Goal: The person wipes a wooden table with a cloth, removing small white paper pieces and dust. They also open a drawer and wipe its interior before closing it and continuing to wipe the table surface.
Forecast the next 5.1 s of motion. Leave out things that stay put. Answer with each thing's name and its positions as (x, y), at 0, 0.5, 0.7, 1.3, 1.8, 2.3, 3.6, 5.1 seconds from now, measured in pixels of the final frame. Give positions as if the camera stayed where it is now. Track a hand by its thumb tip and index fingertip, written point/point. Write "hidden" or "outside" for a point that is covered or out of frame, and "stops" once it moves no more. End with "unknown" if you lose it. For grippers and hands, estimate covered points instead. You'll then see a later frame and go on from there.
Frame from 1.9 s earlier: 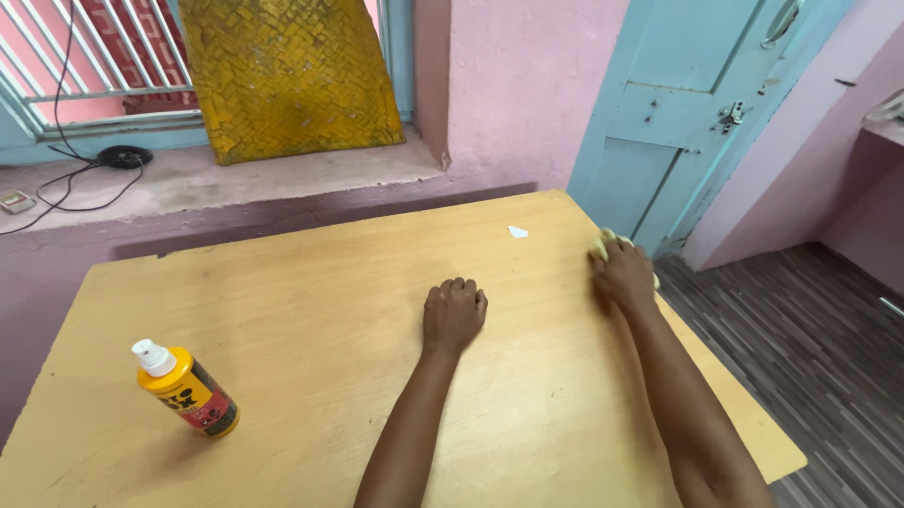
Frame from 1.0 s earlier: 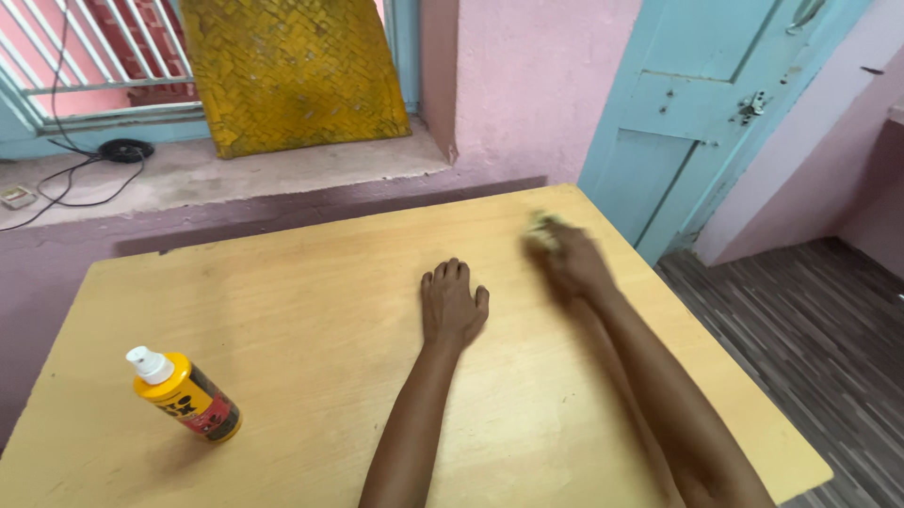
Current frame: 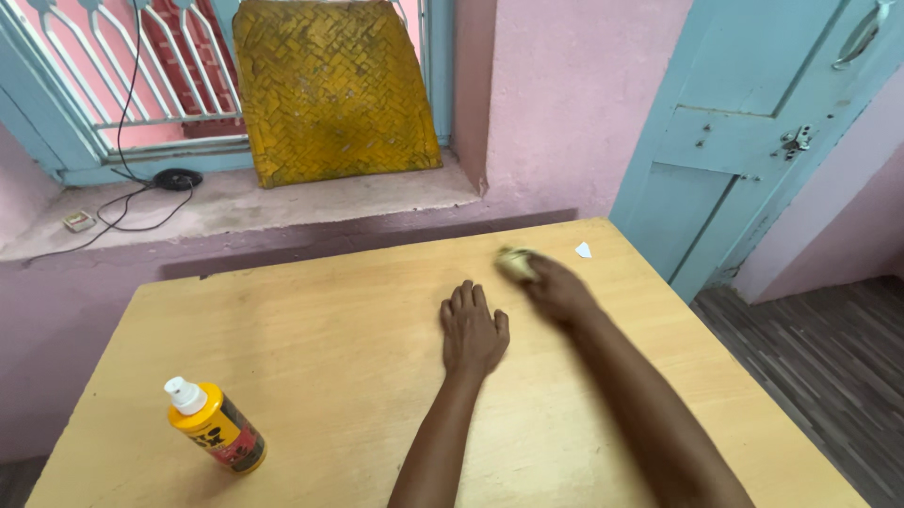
pale yellow cloth: (517, 262) (584, 261) (541, 265) (514, 243) (601, 231) (520, 233) (478, 253) (629, 271)
small white paper piece: (583, 250) (600, 244) (601, 241) (601, 241) (635, 227) hidden hidden hidden
left hand: (498, 311)/(475, 288) (502, 310)/(477, 274) (501, 310)/(479, 281) (492, 288)/(465, 251) (491, 289)/(466, 260) (491, 290)/(465, 262) (491, 294)/(463, 265) (484, 321)/(459, 295)
right hand: (527, 281)/(528, 256) (588, 286)/(594, 257) (549, 293)/(554, 255) (523, 261)/(526, 236) (600, 254)/(605, 239) (521, 259)/(521, 233) (496, 274)/(481, 253) (621, 292)/(628, 273)

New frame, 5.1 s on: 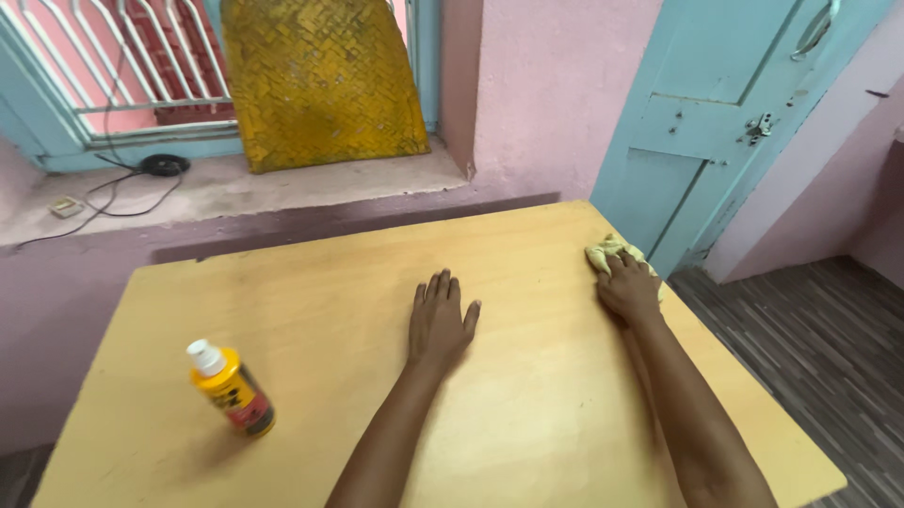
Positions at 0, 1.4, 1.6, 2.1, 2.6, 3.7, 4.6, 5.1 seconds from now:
pale yellow cloth: (612, 253) (411, 299) (413, 359) (506, 286) (446, 313) (489, 332) (458, 372) (517, 373)
left hand: (477, 302)/(452, 278) (411, 368)/(377, 336) (403, 367)/(373, 334) (403, 363)/(374, 334) (398, 362)/(370, 330) (410, 371)/(384, 337) (429, 385)/(403, 342) (492, 387)/(459, 346)
right hand: (605, 273)/(611, 255) (415, 329)/(409, 301) (408, 410)/(387, 383) (508, 311)/(508, 283) (470, 316)/(455, 311) (504, 368)/(493, 329) (467, 415)/(447, 388) (546, 418)/(506, 383)

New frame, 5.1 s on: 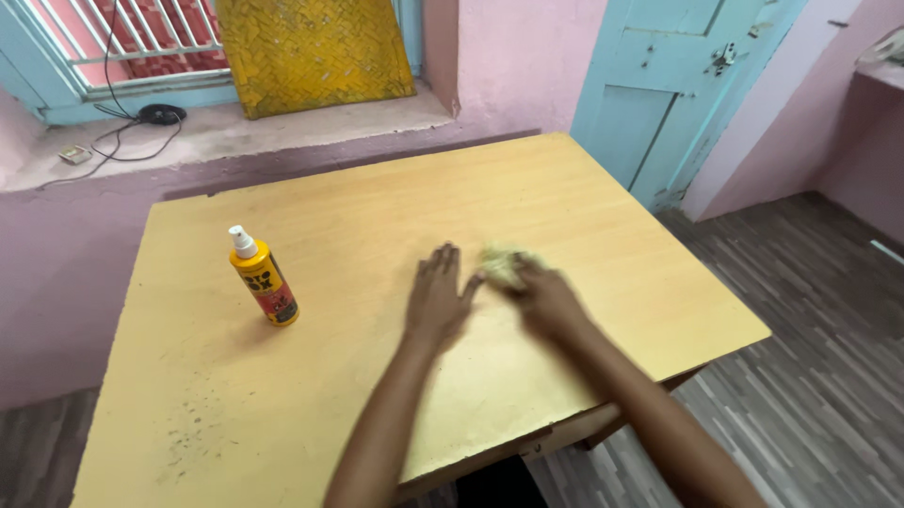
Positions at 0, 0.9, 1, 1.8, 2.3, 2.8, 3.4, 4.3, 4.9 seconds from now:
pale yellow cloth: (503, 265) (572, 232) (619, 228) (646, 216) (582, 266) (605, 273) (640, 265) (481, 264) (502, 257)
left hand: (482, 273)/(452, 246) (508, 272)/(480, 260) (515, 271)/(484, 243) (544, 272)/(512, 245) (554, 294)/(523, 264) (564, 309)/(534, 274) (509, 313)/(477, 279) (372, 334)/(343, 308) (367, 336)/(341, 311)
right hand: (528, 300)/(494, 274) (597, 268)/(578, 230) (633, 260)/(626, 226) (653, 245)/(650, 224) (598, 302)/(577, 271) (631, 304)/(624, 270) (647, 286)/(651, 260) (486, 289)/(458, 270) (506, 284)/(508, 262)

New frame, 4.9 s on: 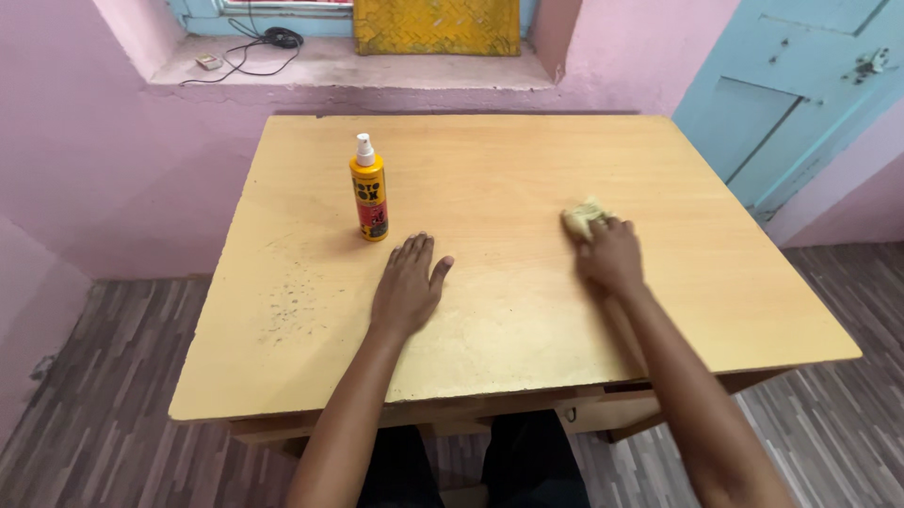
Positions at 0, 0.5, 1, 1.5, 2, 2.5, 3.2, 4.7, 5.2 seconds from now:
pale yellow cloth: (583, 217) (429, 258) (393, 257) (335, 261) (279, 270) (308, 245) (249, 216) (306, 136) (250, 149)
left hand: (450, 259)/(426, 235) (390, 278)/(372, 256) (322, 286)/(301, 260) (244, 287)/(226, 267) (140, 293)/(178, 277) (175, 277)/(189, 264) (278, 276)/(224, 248) (283, 231)/(223, 216) (278, 226)/(237, 211)
right hand: (582, 244)/(587, 224) (447, 282)/(441, 256) (392, 298)/(372, 267) (336, 303)/(336, 271) (281, 312)/(282, 281) (309, 269)/(311, 246) (259, 233)/(258, 218) (303, 154)/(308, 143) (260, 164)/(259, 147)

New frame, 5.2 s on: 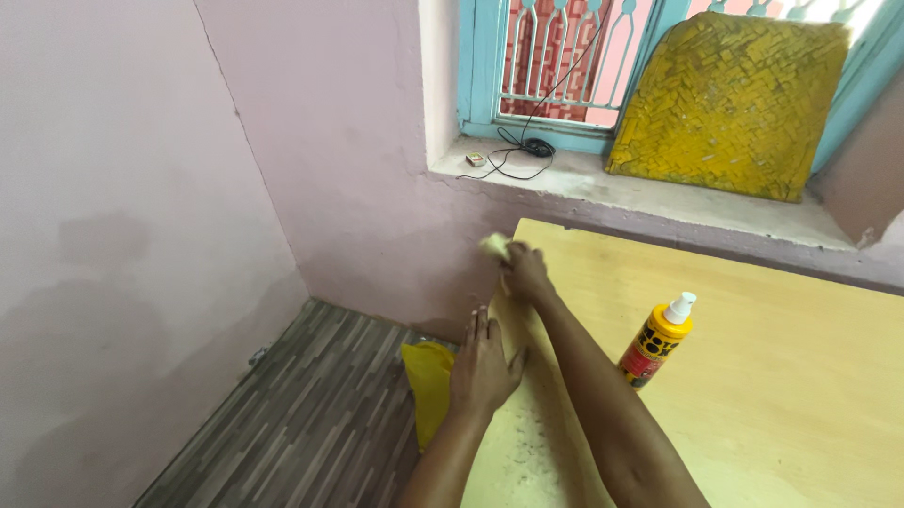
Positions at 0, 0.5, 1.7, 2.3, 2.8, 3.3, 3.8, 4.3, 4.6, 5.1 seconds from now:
pale yellow cloth: (497, 247) (512, 242) (733, 473) outside outside outside outside outside outside outside
left hand: (525, 349)/(489, 318) (515, 345)/(490, 315) outside/(522, 450) outside/(547, 487) outside outside outside outside outside outside
right hand: (502, 263)/(505, 246) (509, 262)/(515, 251) outside/(745, 490) outside outside outside outside outside outside outside

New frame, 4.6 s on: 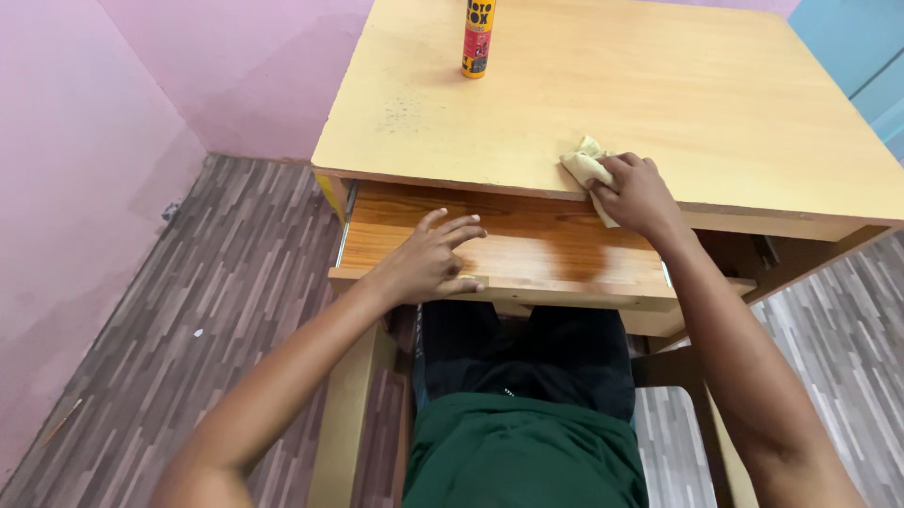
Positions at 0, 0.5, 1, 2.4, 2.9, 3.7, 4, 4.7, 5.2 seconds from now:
pale yellow cloth: (586, 165) (588, 168) (609, 186) (382, 232) (436, 215) (327, 246) (410, 237) (524, 241) (604, 285)
left hand: (481, 293)/(443, 284) (487, 290)/(452, 286) (410, 183)/(400, 140) (382, 184)/(384, 156) (356, 174)/(359, 148) (342, 170)/(345, 147) (377, 182)/(372, 152) (462, 235)/(431, 176) (419, 243)/(394, 182)
right hand: (591, 185)/(598, 164) (594, 186)/(601, 166) (613, 210)/(625, 182) (383, 263)/(388, 246) (422, 250)/(433, 234) (345, 269)/(327, 243) (439, 261)/(407, 247) (528, 276)/(530, 246) (652, 306)/(611, 288)

